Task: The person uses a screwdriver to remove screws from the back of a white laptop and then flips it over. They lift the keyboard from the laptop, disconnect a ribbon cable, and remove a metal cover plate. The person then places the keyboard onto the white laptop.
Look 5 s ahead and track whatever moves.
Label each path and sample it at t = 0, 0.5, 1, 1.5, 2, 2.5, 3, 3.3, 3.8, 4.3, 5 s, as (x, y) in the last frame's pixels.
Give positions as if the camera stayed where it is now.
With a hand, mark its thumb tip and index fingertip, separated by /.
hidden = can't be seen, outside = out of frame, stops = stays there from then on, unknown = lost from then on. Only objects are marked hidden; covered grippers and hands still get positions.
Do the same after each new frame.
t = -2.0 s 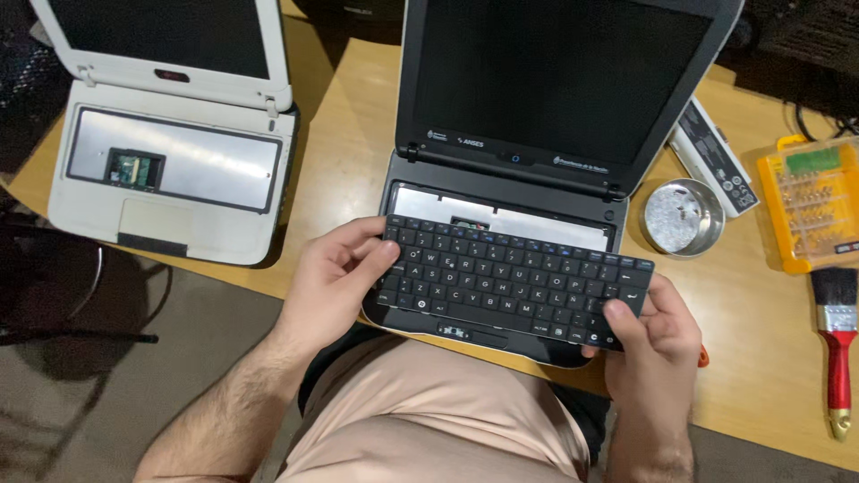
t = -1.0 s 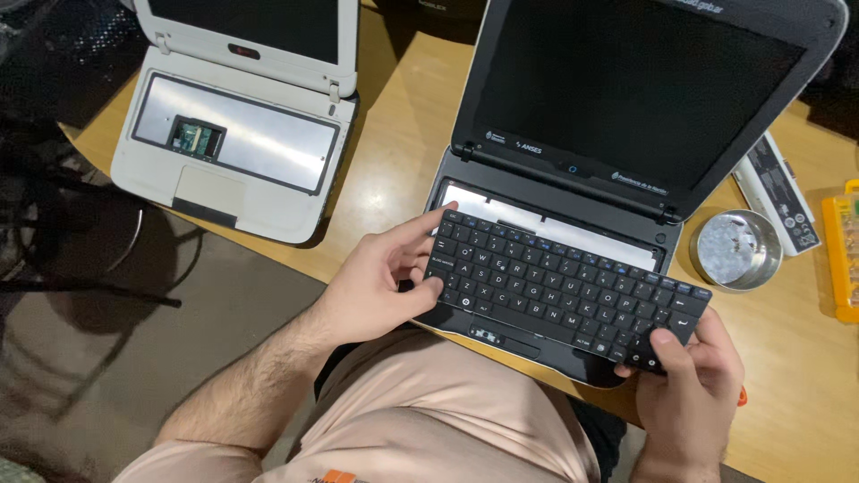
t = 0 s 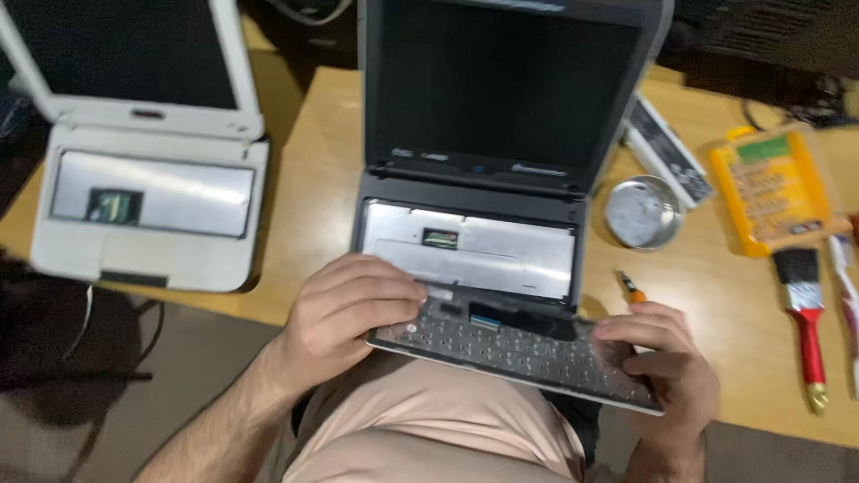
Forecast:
black laptop keyboard: (513, 343) (539, 338) (663, 321) (700, 299) (693, 292) (689, 303) (700, 324) (768, 312) (426, 289) (322, 306) (311, 303)
white laptop: (154, 169) (154, 169) (154, 169) (154, 169) (154, 169) (154, 169) (154, 169) (154, 169) (154, 169) (154, 169) (277, 162)
left hand: (416, 322)/(420, 310) (492, 306)/(491, 282) (691, 276)/(699, 255) (675, 364)/(716, 315) (652, 369)/(695, 306) (639, 376)/(687, 311) (642, 393)/(696, 325) (617, 406)/(640, 349) (326, 289)/(345, 282) (54, 230)/(31, 220) (55, 232)/(83, 212)
right hand: (612, 359)/(632, 377) (660, 386)/(709, 342) (668, 394)/(735, 352) (706, 363)/(755, 328) (701, 348)/(741, 316) (670, 368)/(733, 324) (700, 363)/(806, 314) (785, 345)/(814, 330) (431, 379)/(425, 254) (292, 369)/(281, 268) (290, 363)/(263, 260)

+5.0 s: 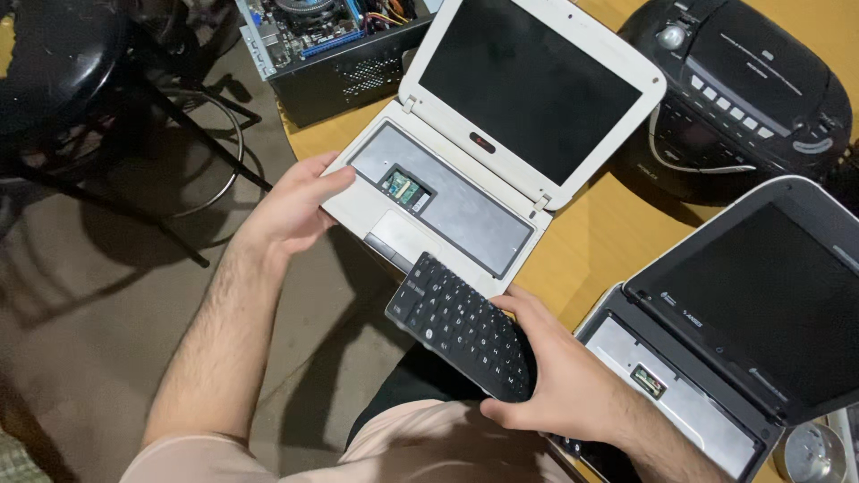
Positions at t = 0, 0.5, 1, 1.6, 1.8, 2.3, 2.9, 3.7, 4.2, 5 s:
black laptop keyboard: (472, 342) (461, 303) (453, 256) stops
white laptop: (456, 181) (429, 117) (519, 115) (662, 85) (681, 66) outside (799, 16) outside outside (518, 119)
black portable radio boombox: (738, 97) (738, 97) (738, 97) (738, 97) (738, 97) (738, 97) (738, 97) (738, 97) (738, 97) (824, 29)
left hand: (355, 175)/(371, 167) (309, 142)/(323, 119) (390, 144)/(405, 119) (529, 117)/(521, 75) (546, 86)/(548, 55) (617, 26)/outside (698, 38)/outside (718, 4)/outside outside (406, 154)/(405, 121)
right hand: (485, 408)/(494, 300) (463, 352)/(473, 289) (560, 311)/(558, 290) (689, 247)/(675, 229) (712, 229)/(758, 173) (824, 173)/(854, 118) (837, 171)/outside (852, 123)/outside (793, 142)/(804, 86) (631, 196)/(628, 180)

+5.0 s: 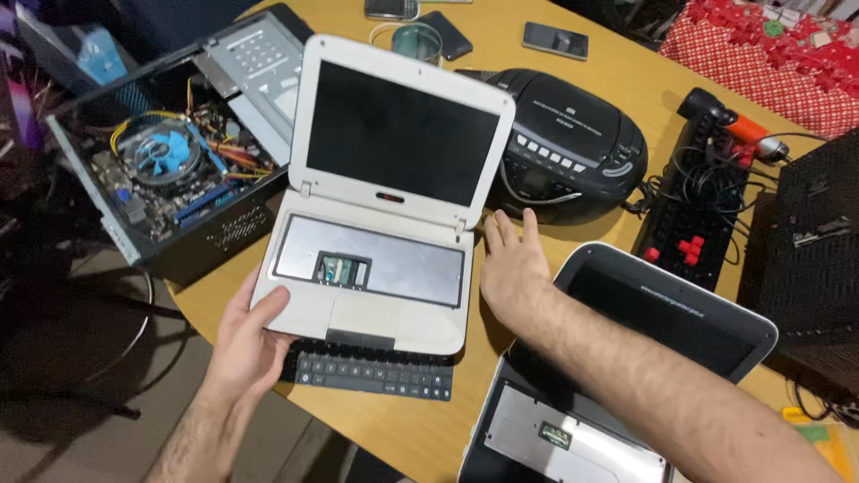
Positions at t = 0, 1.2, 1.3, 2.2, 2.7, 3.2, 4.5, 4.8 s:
black laptop keyboard: (360, 372) (360, 372) (360, 372) (360, 372) (343, 357) (334, 359) (264, 275) (264, 275)
white laptop: (377, 236) (413, 222) (420, 219) (454, 227) stops
black portable radio boombox: (561, 141) (587, 102) (590, 104) (568, 99) (568, 99) (568, 99) (568, 99) hidden
left hand: (285, 290)/(282, 257) (335, 261)/(335, 230) (342, 255)/(341, 227) (382, 291)/(367, 269) (347, 402)/(349, 340) (313, 415)/(306, 344) (322, 330)/(317, 322) (430, 394)/(415, 402)
right hand: (492, 273)/(491, 255) (524, 210)/(532, 186) (539, 199)/(545, 185) (474, 318)/(467, 321) (407, 408)/(405, 353) (303, 293)/(298, 273) (344, 292)/(349, 290) outside

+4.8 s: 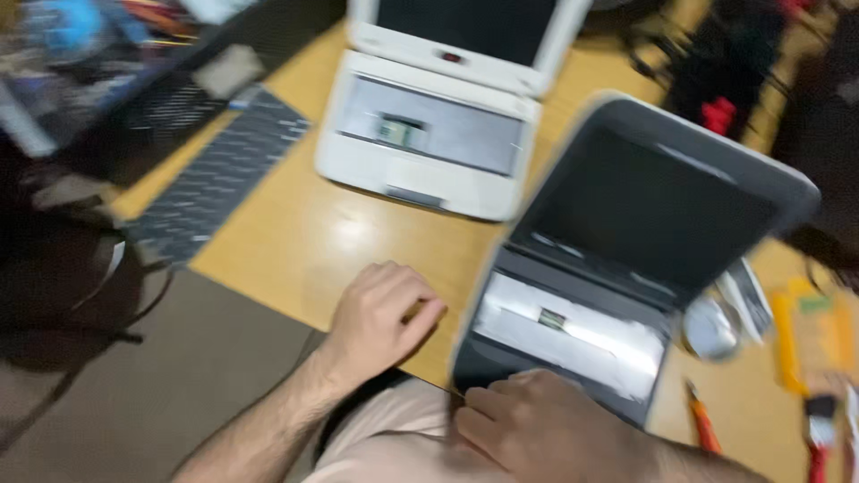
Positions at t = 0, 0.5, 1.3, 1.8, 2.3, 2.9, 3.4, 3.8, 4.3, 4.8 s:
small orange screwdriver: (702, 420) (702, 420) (702, 420) (702, 420) (753, 437) (781, 457) (781, 457) (781, 457) (766, 446) (781, 455)
left hand: (443, 297)/(428, 306) (505, 311)/(501, 304) (544, 361)/(541, 325) (569, 371)/(559, 331) (568, 388)/(567, 343) (538, 345)/(523, 282) (558, 344)/(505, 282) (553, 339)/(507, 285) (570, 382)/(562, 340) (577, 383)/(580, 318)
right hand: (449, 449)/(480, 441) (653, 449)/(654, 455) (643, 441)/(664, 466) (651, 442)/(659, 452) (741, 453)/(758, 449) (646, 459)/(676, 401) (647, 478)/(658, 395) (651, 478)/(647, 392) (764, 432)/(765, 429) (645, 448)/(682, 403)

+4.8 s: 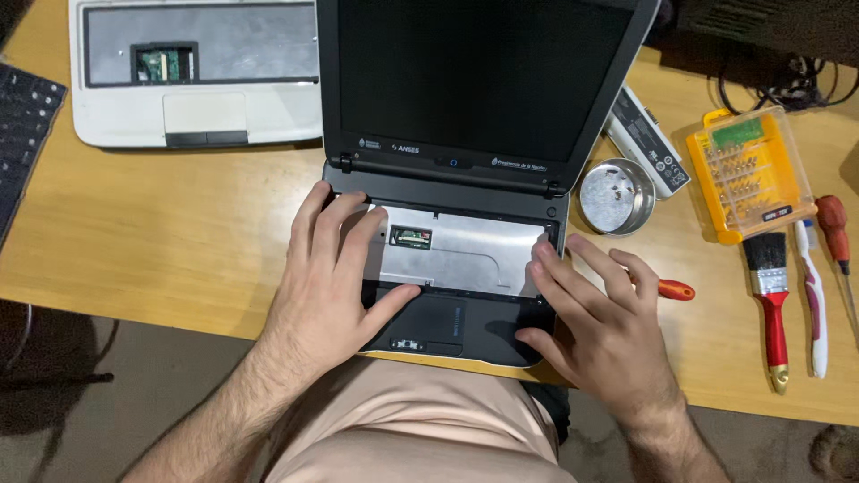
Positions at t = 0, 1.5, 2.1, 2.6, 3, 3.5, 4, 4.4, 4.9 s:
silver metal cover plate: (440, 251) (440, 251) (433, 249) (431, 248) (430, 248) (430, 244) (413, 245) (414, 275) (421, 337)
left hand: (413, 286)/(380, 213) (386, 230)/(353, 197) (365, 240)/(338, 211) (345, 219)/(338, 199) (352, 213)/(350, 184) (381, 217)/(382, 191) (352, 215)/(351, 204) (340, 273)/(329, 218) (329, 323)/(327, 319)
right hand: (519, 328)/(531, 268) (522, 280)/(543, 240) (502, 295)/(543, 232) (505, 290)/(540, 226) (505, 295)/(541, 229) (508, 304)/(562, 227) (509, 306)/(555, 230) (518, 312)/(539, 309) (530, 335)/(536, 344)

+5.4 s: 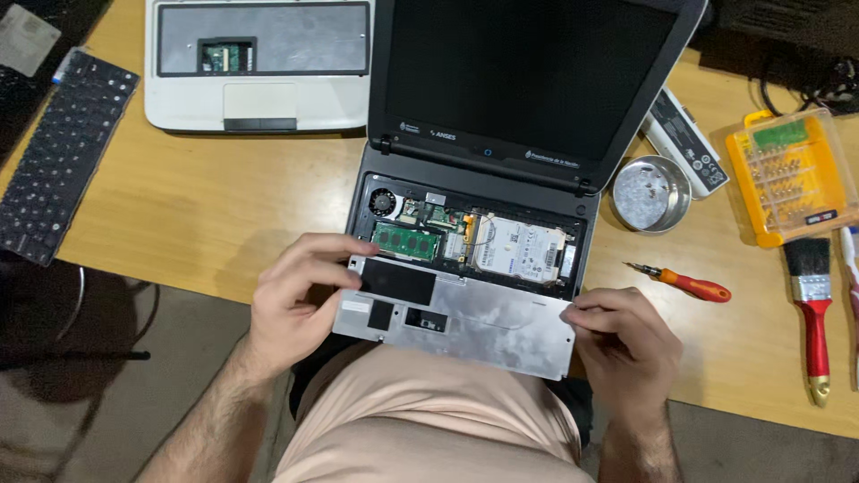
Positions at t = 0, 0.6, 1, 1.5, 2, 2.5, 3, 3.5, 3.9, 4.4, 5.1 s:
black laptop keyboard: (62, 156) (62, 156) (62, 156) (62, 156) (62, 156) (62, 156) (53, 157) (72, 173) (125, 179) (140, 203) (145, 210)
silver metal cover plate: (456, 317) (503, 262) (516, 282) (349, 224) (250, 242) (133, 239) (95, 223) (93, 241) (99, 239) (140, 210) (141, 216)
left hand: (356, 283)/(358, 285) (374, 262)/(382, 267) (390, 293)/(384, 293) (267, 288)/(266, 300) (227, 320)/(240, 306) (54, 298)/(57, 309) outside (10, 275)/(14, 263) (50, 267)/(54, 260) (94, 277)/(99, 278) (80, 294)/(103, 263)
right hand: (573, 309)/(569, 319) (590, 319)/(617, 265) (610, 298)/(621, 296) (486, 360)/(464, 338) (227, 286)/(220, 279) (146, 260)/(136, 266) (117, 270)/(82, 251) (118, 285)/(73, 225) (131, 285)/(78, 228) (164, 305)/(95, 229) (172, 310)/(110, 230)

